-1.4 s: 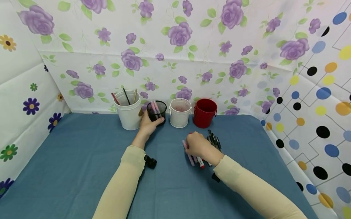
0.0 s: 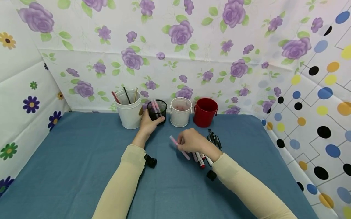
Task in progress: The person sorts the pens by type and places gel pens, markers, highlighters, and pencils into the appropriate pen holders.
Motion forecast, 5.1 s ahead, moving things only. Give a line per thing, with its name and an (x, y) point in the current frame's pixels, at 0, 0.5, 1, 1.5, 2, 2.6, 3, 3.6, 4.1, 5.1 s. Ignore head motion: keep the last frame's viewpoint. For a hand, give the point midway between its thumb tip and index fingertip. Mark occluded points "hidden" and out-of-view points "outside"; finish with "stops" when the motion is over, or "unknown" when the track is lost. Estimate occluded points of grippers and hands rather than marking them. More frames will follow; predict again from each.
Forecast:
pink highlighter: (180, 148) (177, 138) (175, 130) (172, 123) (165, 107) (159, 102) (157, 103) (156, 106) stops
right hand: (176, 145) (174, 137) (173, 128) (170, 119) (164, 105) (158, 98) (156, 101) (155, 106) (159, 105) (184, 131)

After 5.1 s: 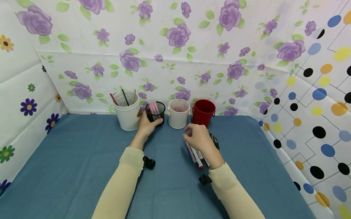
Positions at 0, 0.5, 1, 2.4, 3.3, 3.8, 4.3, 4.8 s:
pink highlighter: (190, 151) (190, 151) (190, 151) (181, 150) (175, 141) (176, 134) (177, 131) (175, 131)
right hand: (182, 132) (183, 139) (184, 142) (180, 151) (174, 141) (174, 135) (174, 133) (173, 132)

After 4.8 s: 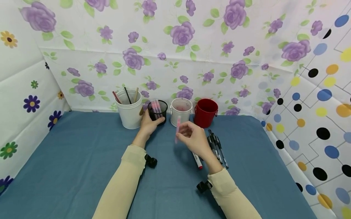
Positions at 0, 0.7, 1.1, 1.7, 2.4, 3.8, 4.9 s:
pink highlighter: (178, 130) (167, 108) (161, 101) (157, 104) (155, 107) (160, 107) (160, 107)
right hand: (175, 131) (165, 108) (160, 100) (156, 106) (155, 108) (186, 116) (195, 129)

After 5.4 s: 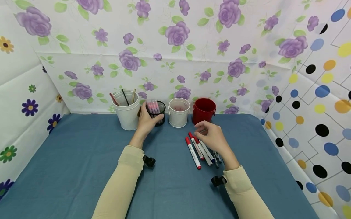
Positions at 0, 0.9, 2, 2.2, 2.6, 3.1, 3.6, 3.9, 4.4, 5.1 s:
left hand: (152, 107) (158, 103) (172, 108) (173, 109) (174, 111) (173, 110) (174, 109) stops

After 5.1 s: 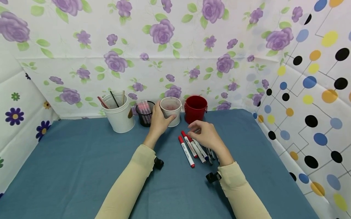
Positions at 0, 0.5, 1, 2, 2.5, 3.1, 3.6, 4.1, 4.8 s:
white marker with red cap: (186, 151) (186, 151) (186, 151) (186, 151) (186, 151) (185, 152) (184, 152) (187, 137) (186, 116)
right hand: (185, 130) (184, 134) (185, 134) (184, 136) (182, 142) (180, 147) (179, 150) (183, 134) (184, 116)

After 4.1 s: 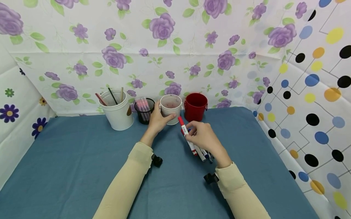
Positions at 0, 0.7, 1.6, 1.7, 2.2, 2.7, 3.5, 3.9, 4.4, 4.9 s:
white marker with red cap: (187, 135) (186, 114) (170, 92) (170, 93) (170, 97) (169, 99) (168, 102) stops
right hand: (183, 132) (184, 114) (170, 93) (169, 94) (169, 97) (168, 102) (168, 102) (168, 100) (174, 112) (181, 131)

